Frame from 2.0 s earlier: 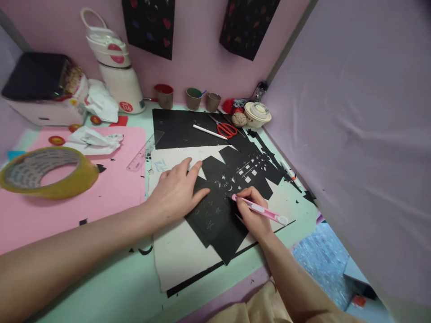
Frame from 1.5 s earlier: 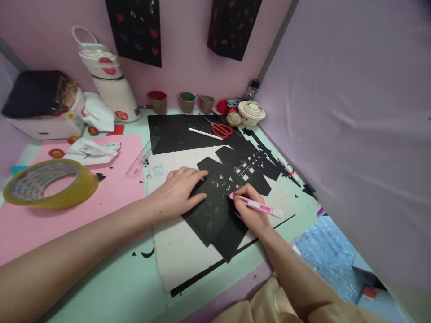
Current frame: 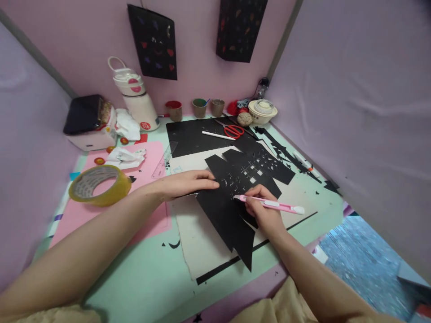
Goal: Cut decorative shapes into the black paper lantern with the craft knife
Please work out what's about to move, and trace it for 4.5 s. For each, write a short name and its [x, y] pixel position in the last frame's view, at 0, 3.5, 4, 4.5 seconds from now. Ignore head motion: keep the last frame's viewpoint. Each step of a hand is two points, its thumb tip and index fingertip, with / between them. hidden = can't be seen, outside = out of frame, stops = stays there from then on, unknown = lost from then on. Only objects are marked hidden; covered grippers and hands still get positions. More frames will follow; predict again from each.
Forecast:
pink craft knife: [268, 204] [268, 243] [266, 240] [266, 236]
right hand: [245, 196]/[249, 199] [256, 240]/[251, 238] [261, 225]/[253, 224] [259, 222]/[254, 220]

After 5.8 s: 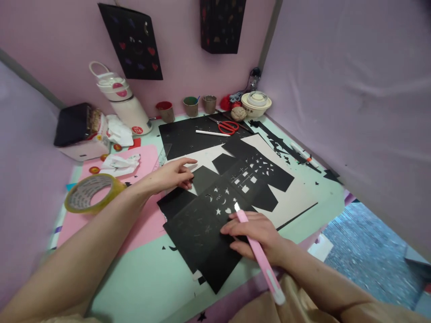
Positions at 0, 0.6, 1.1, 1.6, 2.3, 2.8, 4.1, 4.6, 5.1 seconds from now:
black paper lantern cutout: [222, 199] [221, 194] [223, 189] [308, 125] [278, 123] [242, 134] [250, 148] [266, 140] [237, 183]
pink craft knife: [259, 253] [251, 251] [254, 243] [415, 199] [383, 155] [353, 157] hidden hidden [306, 245]
left hand: [198, 178]/[199, 164] [195, 174]/[198, 165] [195, 172]/[197, 164] [189, 148]/[200, 152] [205, 169]/[201, 156] [205, 172]/[209, 161] [199, 166]/[206, 167] [204, 167]/[208, 167] [177, 149]/[194, 153]
right hand: [231, 244]/[227, 236] [239, 257]/[237, 249] [242, 244]/[241, 238] [355, 159]/[364, 153] [327, 134]/[321, 123] [313, 134]/[311, 124] unknown

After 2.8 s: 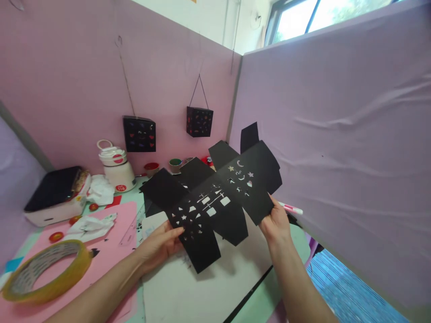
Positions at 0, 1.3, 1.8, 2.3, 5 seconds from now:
black paper lantern cutout: [215, 193] [224, 203] [234, 196] [212, 237] [222, 242]
pink craft knife: [288, 207] hidden hidden [258, 286] [240, 295]
left hand: [186, 228]/[190, 217] [181, 222]/[187, 223] [185, 223]/[188, 224] [162, 208]/[176, 210] unknown

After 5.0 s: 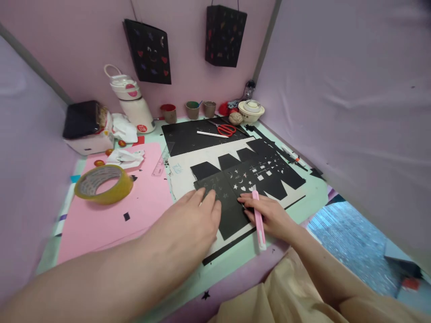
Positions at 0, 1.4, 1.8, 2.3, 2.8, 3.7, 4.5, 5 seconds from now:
black paper lantern cutout: [244, 179] [248, 178] [239, 180] [238, 186] [238, 190] [240, 188] [240, 183] [241, 183]
pink craft knife: [259, 218] [297, 199] [259, 164] [243, 168] [245, 172] stops
right hand: [247, 212]/[239, 206] [287, 182]/[273, 176] [236, 168]/[233, 169] [225, 170]/[228, 172] [225, 174]/[229, 176] stops

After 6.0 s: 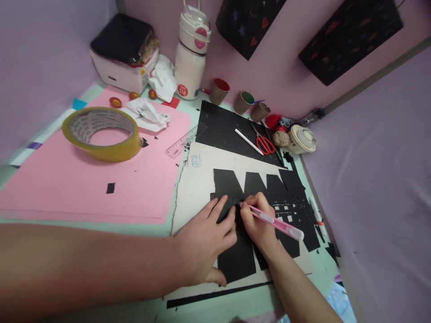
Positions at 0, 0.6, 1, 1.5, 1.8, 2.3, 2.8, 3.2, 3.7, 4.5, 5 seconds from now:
pink craft knife: [273, 221] [272, 220] [272, 222] [273, 222] [275, 219] [275, 208] [280, 181] [268, 189] stops
right hand: [244, 203]/[250, 210] [243, 200]/[249, 205] [242, 201]/[249, 207] [243, 204]/[249, 209] [246, 201]/[251, 206] [248, 196]/[251, 194] [260, 180]/[256, 175] [248, 191]/[255, 195] stops

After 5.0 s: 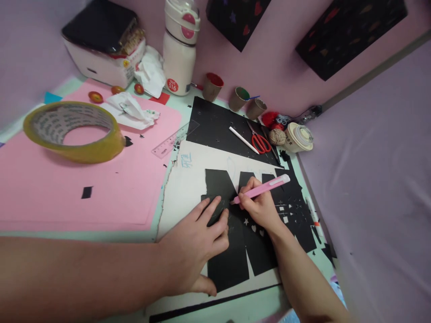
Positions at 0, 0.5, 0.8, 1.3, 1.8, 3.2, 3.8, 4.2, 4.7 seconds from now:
pink craft knife: [261, 188] [261, 189] [260, 189] [260, 188] [271, 191] [267, 214] [266, 219] [264, 225] [267, 226]
right hand: [238, 193]/[246, 197] [238, 194]/[247, 197] [237, 193]/[246, 197] [238, 191]/[246, 195] [245, 190]/[258, 197] [242, 201]/[241, 206] [239, 204]/[239, 209] [238, 206]/[239, 212] [239, 207]/[242, 215]

